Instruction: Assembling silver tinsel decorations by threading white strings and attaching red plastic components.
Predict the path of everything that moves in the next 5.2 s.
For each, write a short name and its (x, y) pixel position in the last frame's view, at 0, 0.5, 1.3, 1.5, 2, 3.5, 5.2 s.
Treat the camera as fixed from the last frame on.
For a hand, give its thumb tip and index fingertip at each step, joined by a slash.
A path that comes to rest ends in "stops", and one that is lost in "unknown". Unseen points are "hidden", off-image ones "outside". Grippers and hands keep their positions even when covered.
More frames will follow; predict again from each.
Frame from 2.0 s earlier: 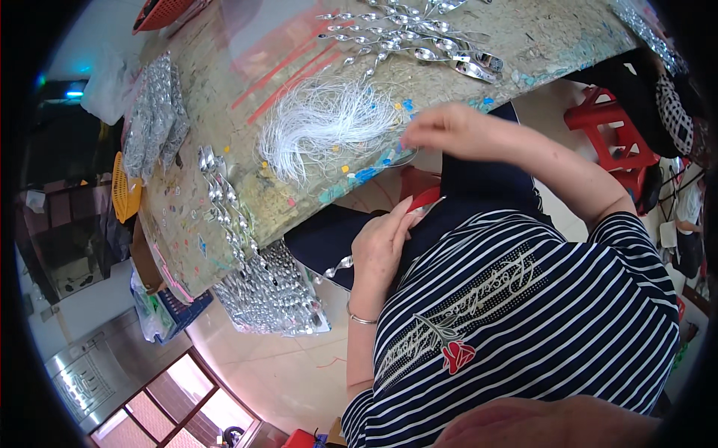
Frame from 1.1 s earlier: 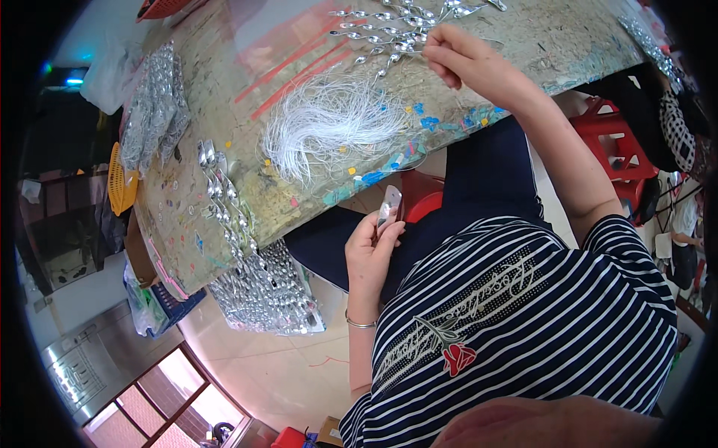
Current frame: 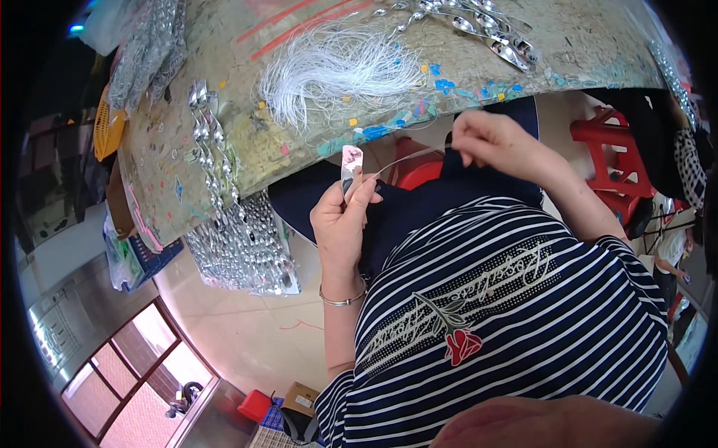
twisted silver strip: (348, 183) (378, 181) (379, 166) (387, 172) (377, 170) (371, 180) hidden
white string: (406, 158) (395, 173) (395, 139) (390, 154) (390, 156) (384, 170) (386, 161)
left hand: (369, 182)/(371, 177) (391, 183)/(393, 183) (378, 178)/(385, 164) (387, 185)/(396, 175) (380, 185)/(379, 161) (373, 191)/(369, 165) unknown
right hand: (458, 144)/(461, 146) (400, 192)/(390, 181) (414, 144)/(405, 154) (408, 158)/(399, 168) (409, 160)/(403, 160) (402, 171)/(399, 171) (400, 162)/(398, 157)

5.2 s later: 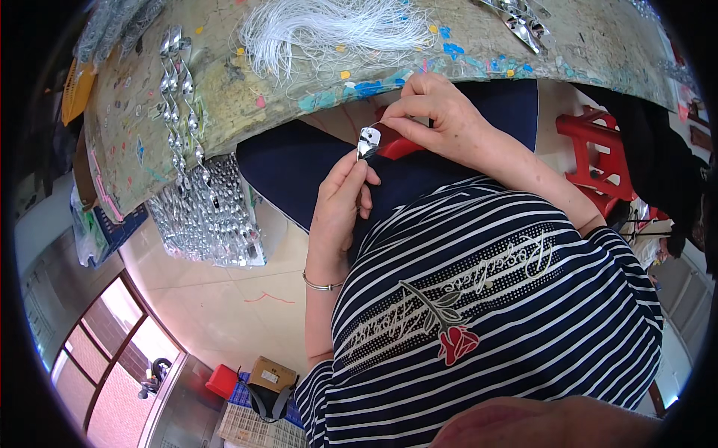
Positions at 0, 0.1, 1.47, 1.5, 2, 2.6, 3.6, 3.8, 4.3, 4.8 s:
twisted silver strip: hidden (364, 151) (368, 150) (369, 150) (376, 163) (387, 182) (339, 210) (335, 213) (332, 220) (332, 228)
white string: (378, 123) (378, 123) (380, 134) (380, 133) (378, 139) (380, 150) (383, 130) (393, 136) (403, 131) (384, 140)
right hand: (395, 125)/(393, 120) (396, 126)/(393, 121) (395, 140)/(392, 133) (394, 140)/(392, 134) (387, 139)/(384, 130) (385, 152)/(380, 149) (404, 141)/(400, 133) (412, 124)/(412, 122) (420, 99)/(408, 102) (401, 134)/(394, 137)

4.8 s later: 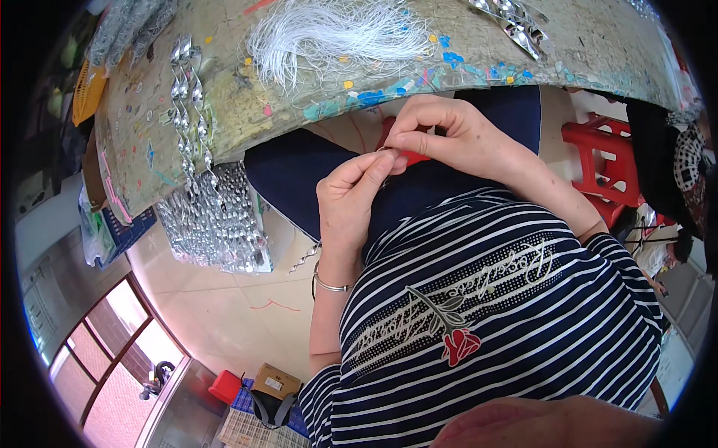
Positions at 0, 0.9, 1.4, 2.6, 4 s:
right hand: (401, 142)/(395, 145) (397, 149)/(394, 147) (397, 139)/(392, 144) (396, 143)/(392, 145) (397, 159)/(395, 153)

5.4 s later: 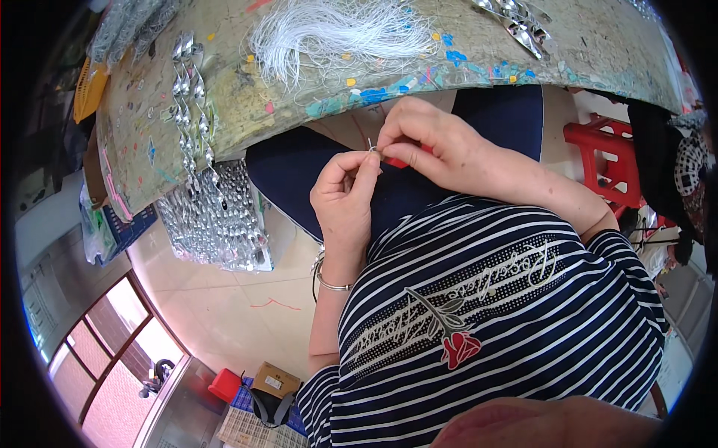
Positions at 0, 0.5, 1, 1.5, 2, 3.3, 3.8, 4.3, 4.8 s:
twisted silver strip: (332, 235) (331, 235) (331, 233) (330, 233) (331, 232) (328, 242) (351, 191) (181, 111) (214, 87)
white string: (372, 147) (380, 150) (378, 148) (378, 151) (385, 152) (419, 133) (424, 100) hidden hidden
twisted silver strip: (204, 121) (204, 121) (204, 121) (204, 121) (204, 121) (204, 121) (204, 121) (204, 121) (209, 94)
left hand: (375, 160)/(374, 156) (381, 160)/(379, 153) (376, 160)/(379, 155) (375, 159)/(375, 153) (380, 160)/(381, 154) (387, 183)/(391, 174) (344, 220)/(346, 213) (195, 152)/(189, 146) (221, 111)/(210, 99)
right hand: (391, 151)/(392, 146) (393, 154)/(392, 145) (387, 148)/(387, 149) (387, 148)/(380, 149) (384, 144)/(379, 150) (458, 42)/(454, 58) (477, 18)/(466, 33) (447, 88)/(425, 90) (445, 101)/(426, 101)

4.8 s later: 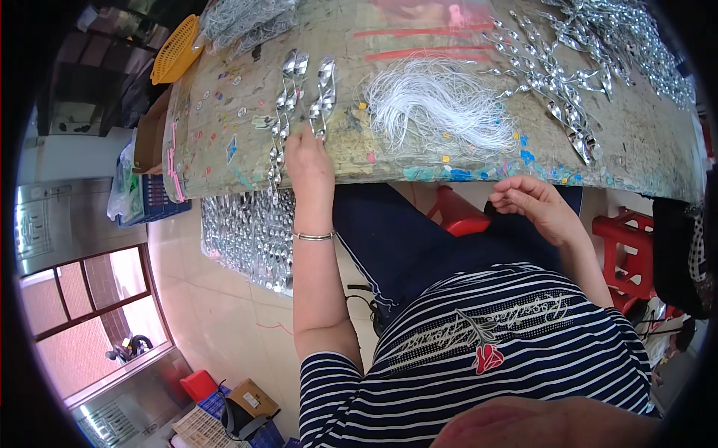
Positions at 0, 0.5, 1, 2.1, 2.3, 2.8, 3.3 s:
twisted silver strip: (317, 118) (317, 121) (302, 111) (311, 128) stops
twisted silver strip: hidden hidden hidden (451, 172) (424, 242) (454, 236) (468, 247)
twisted silver strip: (313, 123) (307, 121) (295, 110) hidden hidden hidden hidden
twisted silver strip: (279, 123) (281, 120) (282, 106) hidden hidden hidden hidden
left hand: (316, 142)/(309, 127) (306, 138)/(296, 125) (307, 143)/(276, 126) (452, 206)/(451, 183) (493, 246)/(491, 210) (463, 246)/(465, 232) (489, 256)/(491, 239)
right hand: (512, 192)/(497, 189) (503, 199)/(489, 194) (524, 177)/(513, 171) (508, 204)/(507, 200) (479, 252)/(479, 247) (495, 196)/(487, 197) (503, 251)/(497, 245)

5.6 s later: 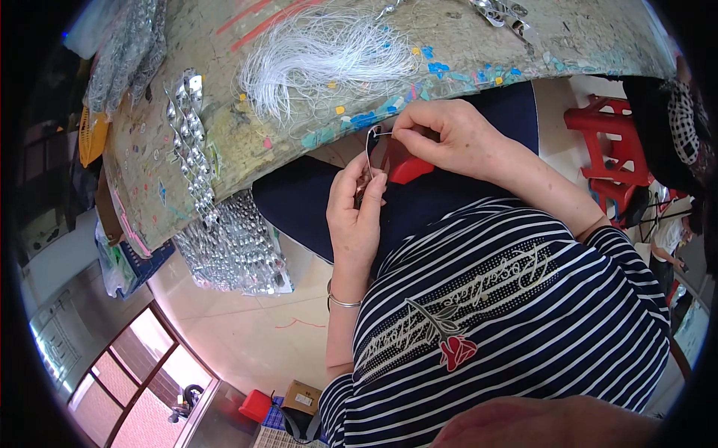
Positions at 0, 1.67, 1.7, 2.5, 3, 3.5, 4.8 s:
twisted silver strip: (367, 168) (388, 179) (388, 180) (393, 188) (359, 210) (335, 235) (332, 243)
white string: (384, 133) (391, 158) (390, 158) (381, 166) (394, 169) (391, 160) (381, 161)
left hand: (380, 179)/(369, 155) (392, 195)/(391, 161) (392, 194)/(392, 162) (395, 174)/(392, 163) (362, 188)/(363, 184) (363, 177)/(359, 168) (379, 169)/(381, 161)
right hand: (401, 138)/(403, 135) (390, 146)/(387, 155) (390, 147)/(386, 157) (385, 160)/(380, 164) (423, 151)/(419, 148) (422, 139)/(420, 138) (389, 159)/(383, 156)

